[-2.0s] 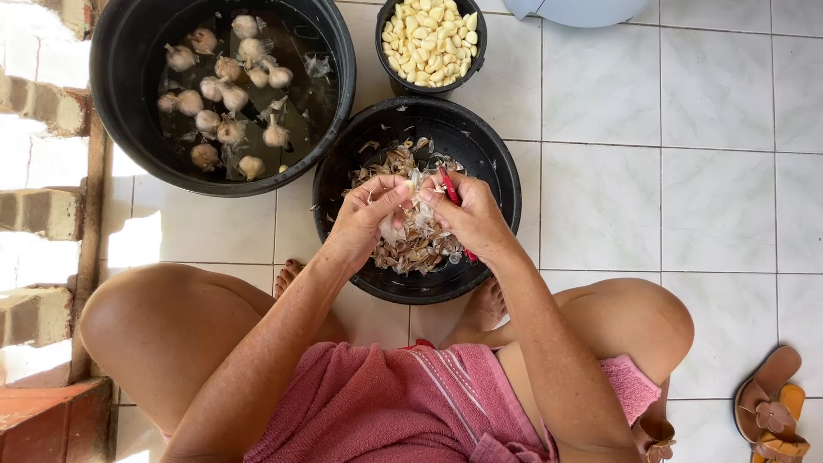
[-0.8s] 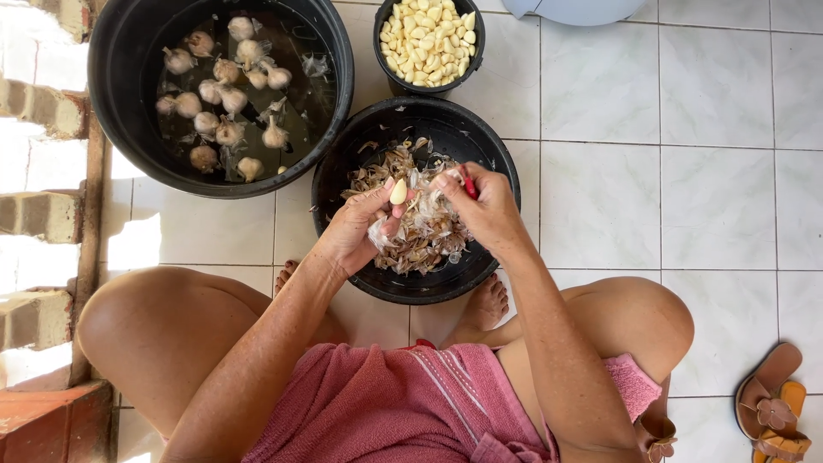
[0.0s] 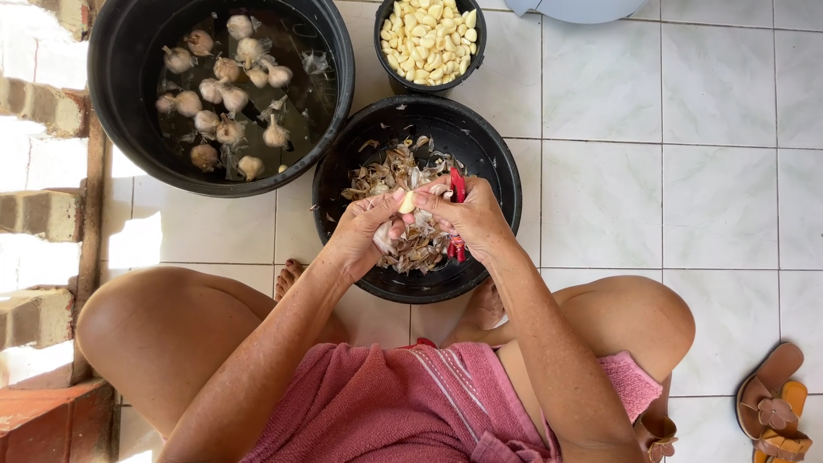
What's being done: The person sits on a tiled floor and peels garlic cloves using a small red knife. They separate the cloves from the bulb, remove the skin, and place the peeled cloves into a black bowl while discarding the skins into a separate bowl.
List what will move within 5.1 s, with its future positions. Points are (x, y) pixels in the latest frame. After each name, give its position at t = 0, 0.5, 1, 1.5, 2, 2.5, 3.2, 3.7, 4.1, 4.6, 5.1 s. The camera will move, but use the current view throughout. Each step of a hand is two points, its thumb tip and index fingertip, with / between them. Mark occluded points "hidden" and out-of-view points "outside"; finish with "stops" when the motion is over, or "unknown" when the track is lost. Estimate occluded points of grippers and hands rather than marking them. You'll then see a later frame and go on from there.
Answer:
small red knife: (458, 190) (457, 189) (457, 192) (443, 199) (467, 184) (497, 173) (466, 189) (466, 188) (469, 188) (456, 195) (447, 195)
partial garlic bulb: (385, 237) (383, 235) (385, 229) (388, 232) (398, 211) (405, 166) (420, 196) (394, 207) (392, 213) (389, 220) (390, 221)
garlic clove: (408, 202) (406, 199) (402, 190) (405, 187) (409, 171) (424, 122) hidden hidden hidden hidden hidden
left hand: (404, 192)/(410, 206) (401, 187)/(410, 202) (398, 183)/(408, 187) (403, 188)/(409, 189) (413, 171)/(411, 175) (423, 119)/(421, 123) (439, 193)/(430, 183) (424, 192)/(419, 182) (422, 190)/(419, 176) (410, 184)/(411, 176) (413, 192)/(414, 185)
right hand: (412, 197)/(417, 195) (413, 195)/(414, 194) (416, 203)/(419, 196) (419, 195)/(422, 190) (435, 201)/(440, 183) (479, 181)/(474, 168) (432, 172)/(433, 182) (422, 185)/(426, 184) (432, 190)/(433, 186) (426, 196)/(423, 195) (425, 187)/(430, 186)

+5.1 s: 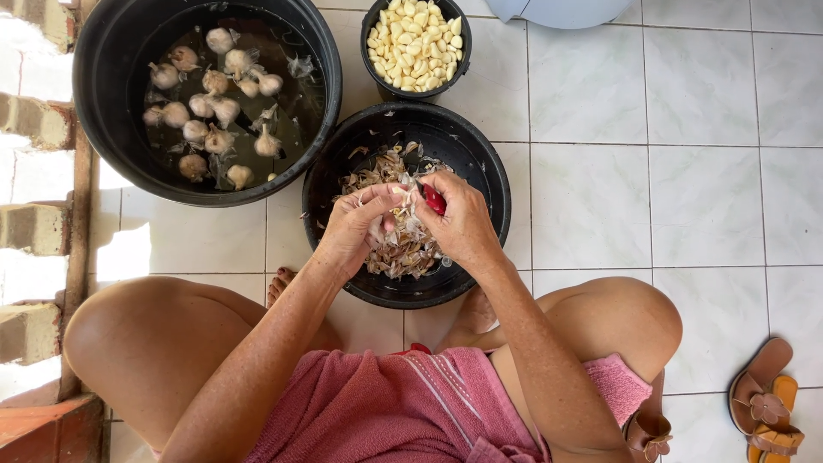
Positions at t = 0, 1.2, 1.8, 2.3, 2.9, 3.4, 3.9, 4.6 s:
small red knife: (435, 201) (462, 187) (445, 199) (452, 196) (455, 196) (450, 197) (464, 184) (445, 201)
partial garlic bulb: (379, 228) (374, 229) (374, 229) (378, 231) (381, 236) hidden hidden (390, 210)
garlic clove: (401, 192) (403, 199) (401, 199) (402, 196) (410, 206) (406, 160) hidden hidden
left hand: (401, 198)/(403, 191) (402, 207)/(400, 188) (404, 203)/(400, 184) (404, 200)/(399, 186) (407, 211)/(406, 189) (409, 159)/(400, 157) (419, 169)/(429, 132) (404, 208)/(408, 180)
right hand: (413, 193)/(418, 192) (447, 194)/(443, 173) (416, 192)/(412, 198) (408, 201)/(413, 195) (416, 197)/(419, 199) (447, 208)/(441, 200) (429, 169)/(432, 169) (398, 204)/(409, 188)

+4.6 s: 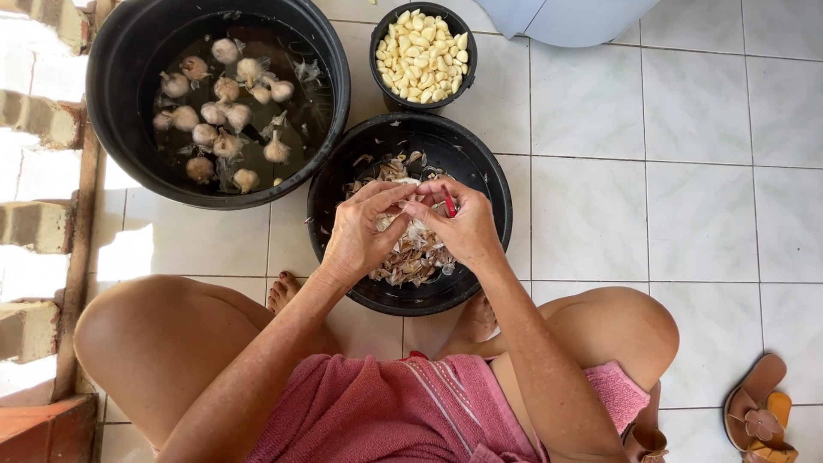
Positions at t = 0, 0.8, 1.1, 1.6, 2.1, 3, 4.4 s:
small red knife: (450, 206) (464, 199) (441, 213) (417, 209) (415, 206) (442, 197) (433, 239)
partial garlic bulb: (396, 212) (390, 227) (385, 228) (379, 228) (374, 230) (364, 235) (361, 230)
garlic clove: hidden (413, 192) (401, 191) (400, 194) (398, 198) (395, 205) (392, 194)
left hand: (411, 211)/(415, 184) (406, 205)/(402, 195) (399, 197)/(399, 194) (398, 197)/(397, 195) (393, 204)/(392, 197) (392, 213)/(394, 200) (387, 201)/(399, 183)
right hand: (404, 207)/(415, 192) (425, 193)/(427, 187) (403, 212)/(408, 206) (416, 213)/(407, 186) (412, 212)/(404, 193) (439, 188)/(430, 170) (414, 211)/(397, 200)

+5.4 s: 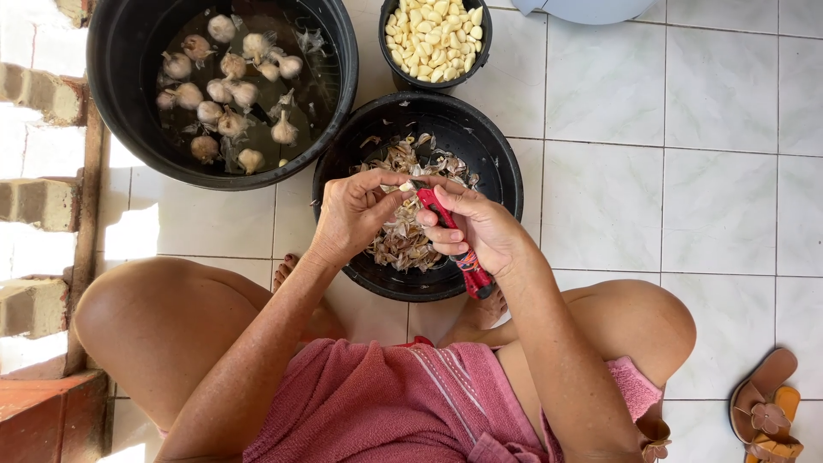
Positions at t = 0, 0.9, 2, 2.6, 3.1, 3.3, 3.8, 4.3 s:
small red knife: (447, 226) (459, 199) (456, 192) (424, 195) (425, 195) (418, 192) (434, 228) (438, 223)
partial garlic bulb: hidden (396, 203) (418, 192) (397, 168) (399, 173) stops
left hand: (407, 194)/(408, 184) (406, 188)/(403, 205) (419, 203)/(414, 181) (401, 176)/(394, 172) (405, 179)/(399, 177) (406, 183)/(398, 180) (408, 183)/(399, 178) (401, 185)/(396, 176)
right hand: (434, 191)/(414, 181) (437, 211)/(446, 194) (417, 196)/(419, 185) (408, 197)/(404, 162) (406, 189)/(400, 168) (407, 189)/(402, 172) (411, 186)/(405, 178) (415, 187)/(405, 179)

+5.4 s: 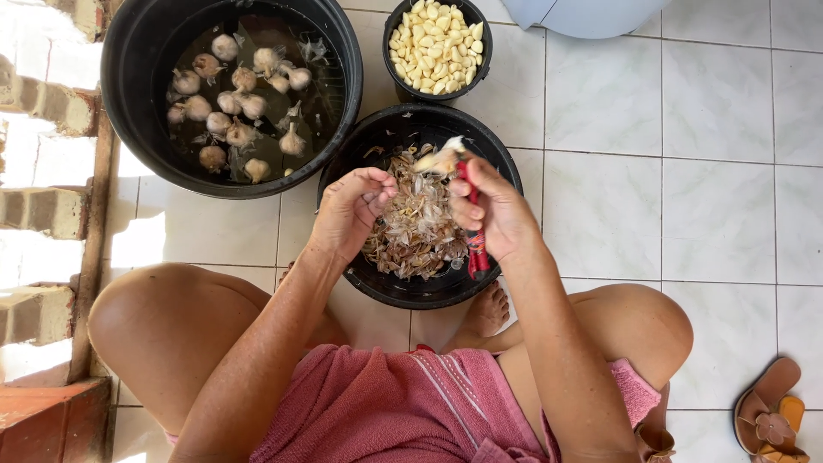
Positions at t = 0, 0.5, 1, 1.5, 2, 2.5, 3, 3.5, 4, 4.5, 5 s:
small red knife: (473, 212) (462, 224) (443, 237) (463, 227) (424, 210) (467, 229) (432, 218) (448, 238) (472, 228) (465, 232) (462, 206)
partial garlic bulb: (441, 159) (426, 176) (408, 185) (431, 167) hidden hidden hidden hidden hidden hidden hidden
garlic clove: hidden hidden hidden (409, 190) (403, 186) (413, 194) (407, 177) (408, 179) (411, 186) (416, 184) (421, 155)
left hand: (379, 182)/(385, 172) (415, 198)/(416, 190) (419, 199)/(414, 179) (407, 188)/(411, 182) (398, 178)/(404, 174) (409, 190)/(416, 178) (400, 187)/(406, 168) (402, 189)/(408, 171) (419, 198)/(412, 174) (413, 194)/(414, 184) (416, 160)/(419, 160)
right hand: (469, 163)/(453, 153) (454, 178)/(437, 168) (433, 194)/(419, 193) (443, 193)/(442, 173) (415, 211)/(410, 183) (448, 183)/(439, 165) (421, 208)/(420, 180) (427, 197)/(419, 182) (454, 179)/(446, 162) (443, 185)/(432, 175) (450, 203)/(463, 180)

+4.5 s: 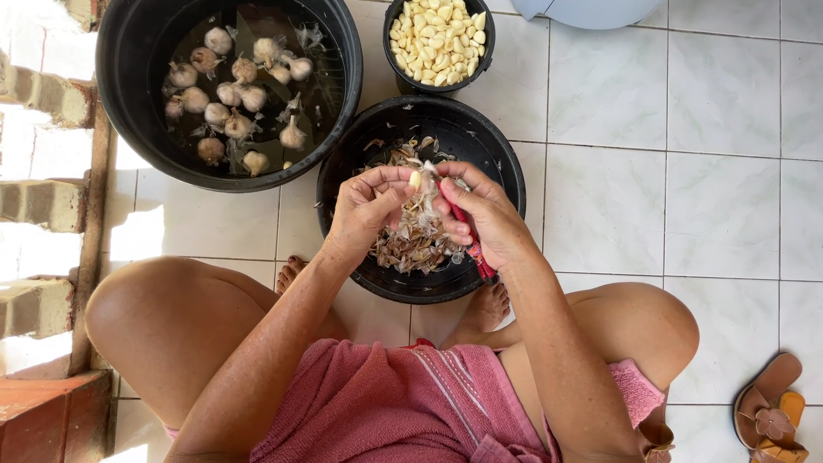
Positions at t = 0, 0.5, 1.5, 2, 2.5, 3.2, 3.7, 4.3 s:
small red knife: (465, 228) (462, 201) (429, 192) (423, 204) (448, 224) (458, 226) (473, 217) (497, 167)
garlic clove: (415, 179) (421, 149) hidden hidden hidden hidden hidden hidden
garlic clove: hidden hidden (404, 183) (395, 184) (406, 182) (411, 184) (391, 170) (451, 122)
left hand: (413, 189)/(414, 178) (416, 154)/(418, 154) (398, 173)/(403, 164) (392, 169)/(396, 173) (407, 186)/(409, 174) (411, 185)/(402, 162) (391, 171)/(389, 156) (449, 123)/(458, 103)
right hand: (443, 180)/(431, 169) (450, 198)/(464, 175) (426, 193)/(412, 173) (408, 201)/(396, 181) (432, 186)/(412, 176) (434, 183)/(425, 172) (459, 172)/(449, 159) (476, 156)/(482, 145)

